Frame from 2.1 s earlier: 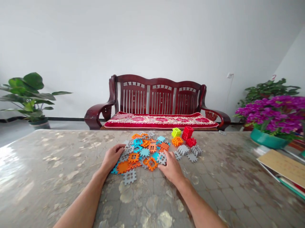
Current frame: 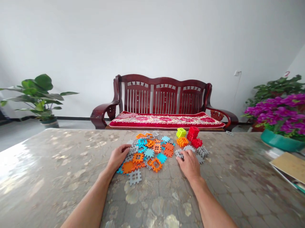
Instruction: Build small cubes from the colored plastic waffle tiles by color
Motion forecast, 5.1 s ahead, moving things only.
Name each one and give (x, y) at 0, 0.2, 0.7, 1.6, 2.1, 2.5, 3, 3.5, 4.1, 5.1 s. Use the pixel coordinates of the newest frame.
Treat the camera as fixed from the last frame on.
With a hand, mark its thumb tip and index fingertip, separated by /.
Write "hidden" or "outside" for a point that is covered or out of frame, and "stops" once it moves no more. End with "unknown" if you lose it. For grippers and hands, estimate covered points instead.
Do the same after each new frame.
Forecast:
gray lattice waffle tile: (129, 157) (129, 157) (132, 151) (158, 161) (163, 156) (182, 151) stops
left hand: (130, 149)/(131, 147) (130, 149)/(132, 148) (135, 154)/(136, 148) (154, 161)/(161, 157) (150, 158)/(157, 150) (119, 148)/(120, 144) (121, 149)/(123, 146) (122, 149)/(124, 146) (126, 147)/(126, 142) (131, 149)/(131, 143)
right hand: (179, 157)/(180, 154) (180, 154)/(180, 152) (178, 155)/(174, 154) (158, 166)/(158, 155) (165, 161)/(166, 150) (182, 154)/(184, 149) (180, 156)/(180, 152) (174, 154)/(172, 149) (162, 137)/(164, 135) (145, 133)/(145, 132)

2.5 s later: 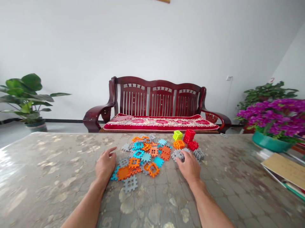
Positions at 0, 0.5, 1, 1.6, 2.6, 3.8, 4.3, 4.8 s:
left hand: (114, 153)/(115, 148) (116, 153)/(118, 151) (117, 153)/(119, 150) (122, 151)/(122, 146) (126, 154)/(127, 147) (124, 152)/(125, 147) stops
right hand: (179, 157)/(181, 152) (177, 160)/(177, 155) (171, 158)/(169, 152) (159, 140)/(161, 138) (142, 136)/(142, 135) (187, 154)/(188, 150) (194, 162)/(198, 161) (194, 161)/(198, 159)

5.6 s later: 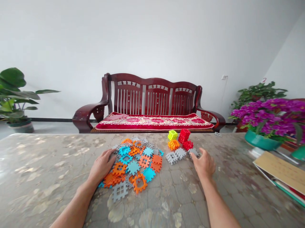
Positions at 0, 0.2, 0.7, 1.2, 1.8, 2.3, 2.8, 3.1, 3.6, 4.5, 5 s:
gray lattice waffle tile: hidden hidden hidden hidden (111, 166) (113, 164) (114, 163) (116, 150) (144, 158) (159, 160) (174, 155)
left hand: (114, 155)/(116, 150) (114, 156)/(116, 150) (113, 157)/(118, 152) (118, 159)/(119, 152) (112, 165)/(110, 165) (112, 169)/(110, 164) (112, 169)/(108, 168) (119, 152)/(119, 151) (140, 162)/(142, 164) (146, 165)/(146, 166) (97, 156)/(99, 150)
right hand: (193, 152)/(199, 149) (190, 153)/(190, 150) (185, 156)/(182, 154) (184, 156)/(182, 154) (184, 157)/(181, 154) (184, 156)/(181, 154) (184, 156)/(181, 154) (184, 157)/(181, 155) (169, 162)/(168, 158) (160, 165)/(161, 154) (176, 159)/(176, 147)

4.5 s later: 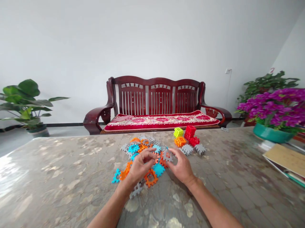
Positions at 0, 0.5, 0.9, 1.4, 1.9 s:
gray lattice waffle tile: (167, 156) (181, 151) (180, 152) (179, 152) hidden
left hand: (155, 160)/(156, 161) (110, 154)/(111, 149) (113, 155)/(116, 151) (115, 155)/(117, 152) (124, 154)/(126, 154)
right hand: (169, 160)/(169, 150) (184, 155)/(182, 143) (182, 156)/(180, 146) (180, 156)/(179, 146) (167, 164)/(164, 158)

